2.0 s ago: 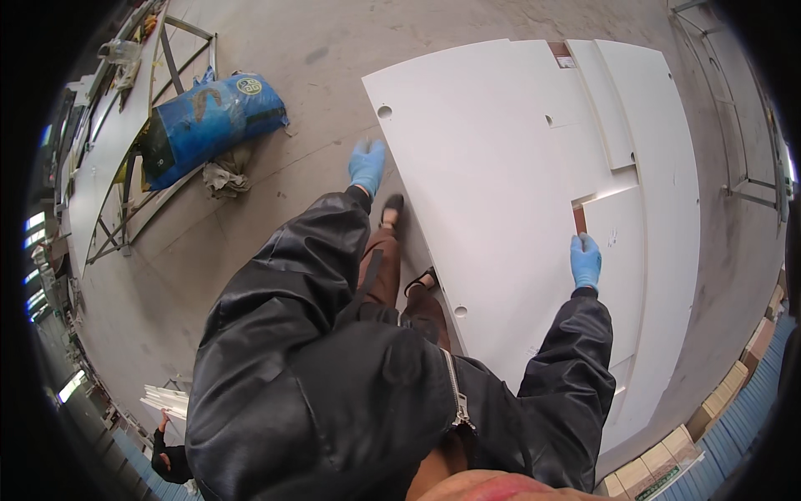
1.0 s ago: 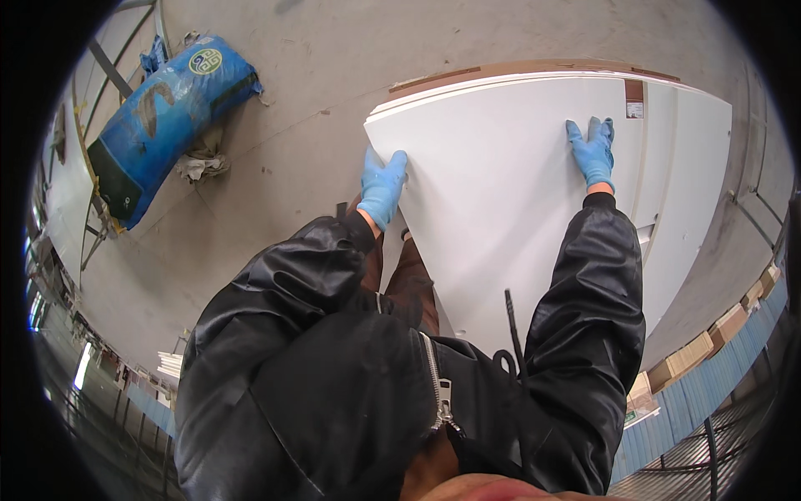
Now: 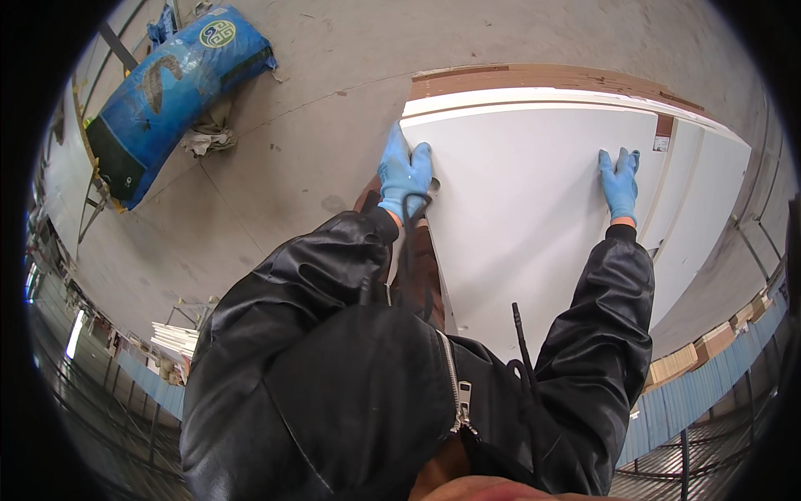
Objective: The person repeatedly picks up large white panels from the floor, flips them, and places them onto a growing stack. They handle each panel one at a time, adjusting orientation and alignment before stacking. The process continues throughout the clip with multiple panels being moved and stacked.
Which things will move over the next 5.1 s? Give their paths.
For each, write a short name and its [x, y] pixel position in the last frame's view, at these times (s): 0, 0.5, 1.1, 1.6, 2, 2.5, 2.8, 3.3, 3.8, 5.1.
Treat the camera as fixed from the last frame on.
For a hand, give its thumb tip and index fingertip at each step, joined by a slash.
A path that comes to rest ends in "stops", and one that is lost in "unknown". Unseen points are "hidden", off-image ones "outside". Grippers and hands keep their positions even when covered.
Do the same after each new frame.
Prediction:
long white door panel with hinge holes: [507, 307] [510, 306] [507, 309] [508, 311] [512, 312] [510, 312] [507, 311] [504, 308] [507, 309] [511, 287]
left hand: [422, 144]/[409, 119] [413, 141]/[413, 125] [416, 139]/[414, 128] [420, 140]/[416, 127] [419, 141]/[416, 129] [417, 142]/[416, 129] [416, 139]/[416, 131] [415, 138]/[413, 137] [409, 138]/[405, 141] [519, 226]/[549, 208]
right hand: [601, 153]/[623, 149] [601, 157]/[623, 152] [603, 154]/[624, 150] [593, 155]/[624, 154] [594, 154]/[621, 158] [594, 152]/[616, 169] [595, 150]/[615, 169] [596, 146]/[615, 170] [593, 143]/[615, 158] [453, 341]/[449, 345]

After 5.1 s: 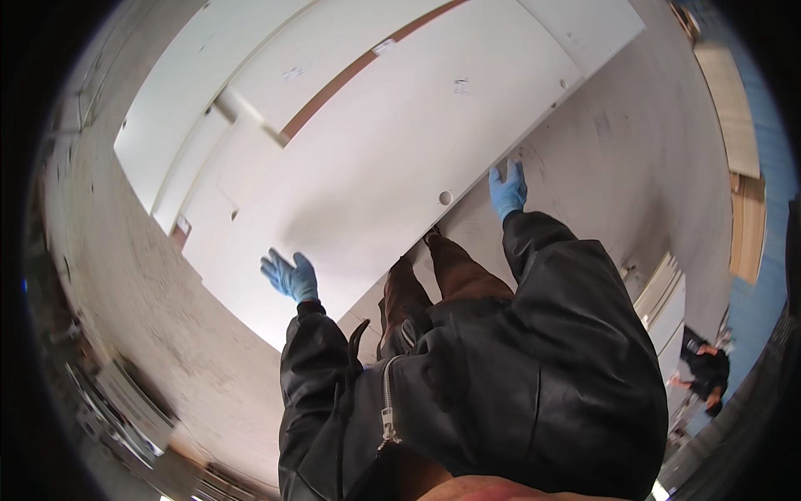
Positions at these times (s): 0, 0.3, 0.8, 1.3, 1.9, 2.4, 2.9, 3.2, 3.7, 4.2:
long white door panel with hinge holes: [382, 157] [382, 157] [400, 152] [393, 153] [389, 150] [388, 145] [402, 129] [397, 132] [400, 138] [405, 143]
left hand: [296, 254]/[269, 250] [349, 155]/[330, 135] [408, 80]/[391, 63] [415, 78]/[397, 65] [416, 80]/[392, 67] [414, 81]/[393, 66] [497, 156]/[487, 110] [492, 161]/[479, 116] [493, 152]/[484, 120] [490, 191]/[490, 167]
right hand: [492, 168]/[510, 161] [547, 126]/[549, 136] [556, 88]/[555, 107] [549, 91]/[547, 107] [551, 97]/[544, 107] stops

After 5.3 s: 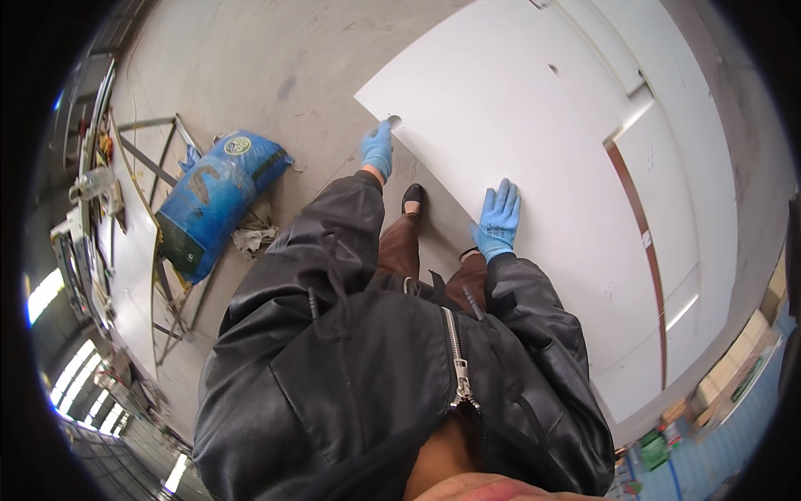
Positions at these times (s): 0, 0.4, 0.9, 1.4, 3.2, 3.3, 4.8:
long white door panel with hinge holes: [569, 257] [575, 255] [579, 252] [568, 269] [564, 279] [564, 278] [578, 228]
left hand: [386, 123]/[388, 131] [392, 119]/[393, 129] [377, 110]/[389, 122] [382, 116]/[386, 132] [375, 111]/[378, 132] [375, 107]/[377, 128] [361, 96]/[368, 112]
right hand: [473, 222]/[492, 189] [475, 223]/[493, 191] [484, 157]/[502, 163] [505, 16]/[539, 33] [502, 26]/[537, 37] [502, 26]/[539, 37] [468, 205]/[492, 211]

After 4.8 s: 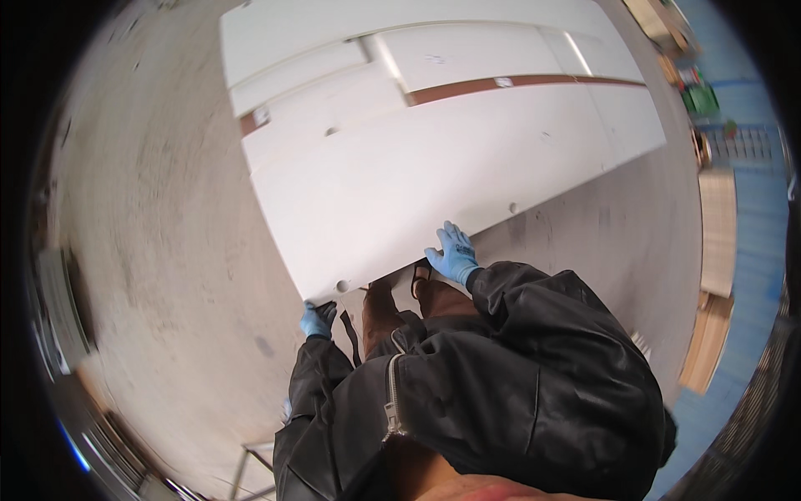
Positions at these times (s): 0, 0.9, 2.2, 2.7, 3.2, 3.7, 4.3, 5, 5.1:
left hand: [304, 300]/[320, 298] [349, 298]/[351, 300] [525, 364]/[523, 364] [545, 377]/[543, 377] [539, 409]/[539, 408] [552, 406]/[547, 406] [551, 437]/[554, 436] [516, 474]/[521, 471] [506, 482]/[512, 479]
right hand: [429, 251]/[440, 231] [476, 319]/[481, 318] [474, 435]/[461, 436] [500, 442]/[490, 439] [492, 460]/[481, 458] [514, 460]/[505, 458] [502, 470]/[495, 467] outside/[482, 499] outside/[478, 497]

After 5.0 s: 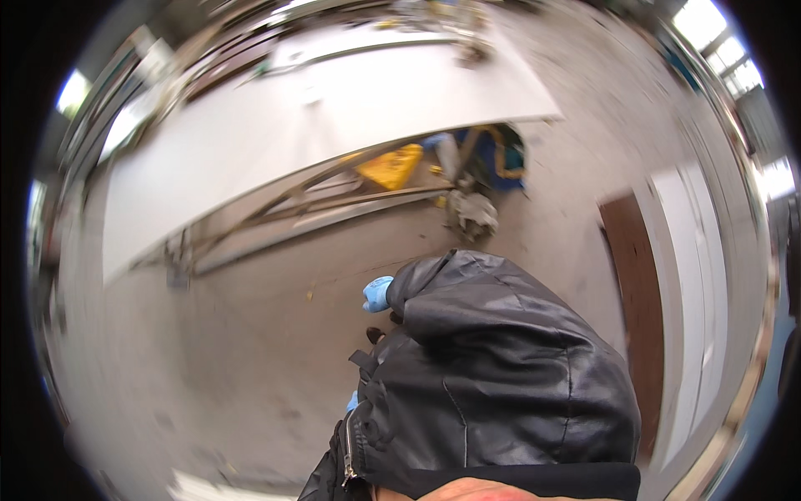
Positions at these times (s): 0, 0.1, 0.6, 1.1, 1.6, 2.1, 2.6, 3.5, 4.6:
left hand: [359, 383]/[365, 392] [341, 366]/[346, 376] [339, 306]/[335, 309] [377, 280]/[372, 286] [361, 290]/[358, 297] [264, 294]/[266, 300] [208, 313]/[209, 316] [142, 325]/[148, 323] [116, 195]/[121, 195]
right hand: [370, 305]/[377, 300] [387, 292]/[394, 290] [461, 337]/[466, 343] [477, 321]/[478, 327] [461, 308]/[468, 315] [342, 265]/[352, 265] [198, 230]/[205, 224] [131, 268]/[137, 264] [139, 173]/[143, 176]

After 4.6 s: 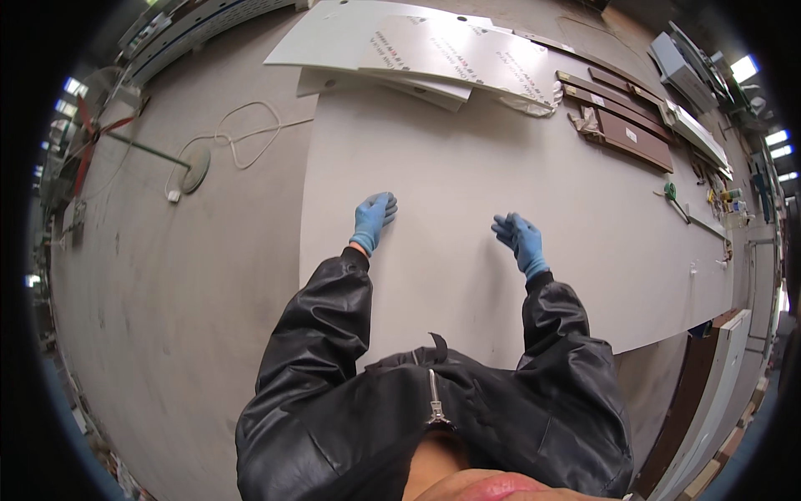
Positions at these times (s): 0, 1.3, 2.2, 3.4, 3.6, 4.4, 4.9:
small panel with printed protective film: [457, 55] [455, 95] [407, 190] [397, 205] stops
short white door panel with two hinge holes: [350, 35] [350, 35] [350, 35] [397, 65] [404, 86] [453, 154] [582, 301]
left hand: [384, 194]/[390, 197] [368, 103]/[380, 104] [343, 223]/[344, 214] [329, 129]/[335, 132] [326, 100]/[337, 101] [359, 150]/[366, 142] [548, 249]/[552, 240]
right hand: [514, 214]/[505, 216] [520, 156]/[517, 145] [480, 245]/[465, 243] [447, 134]/[447, 143] [460, 163]/[458, 168] [558, 300]/[539, 291] [609, 422]/[593, 417]

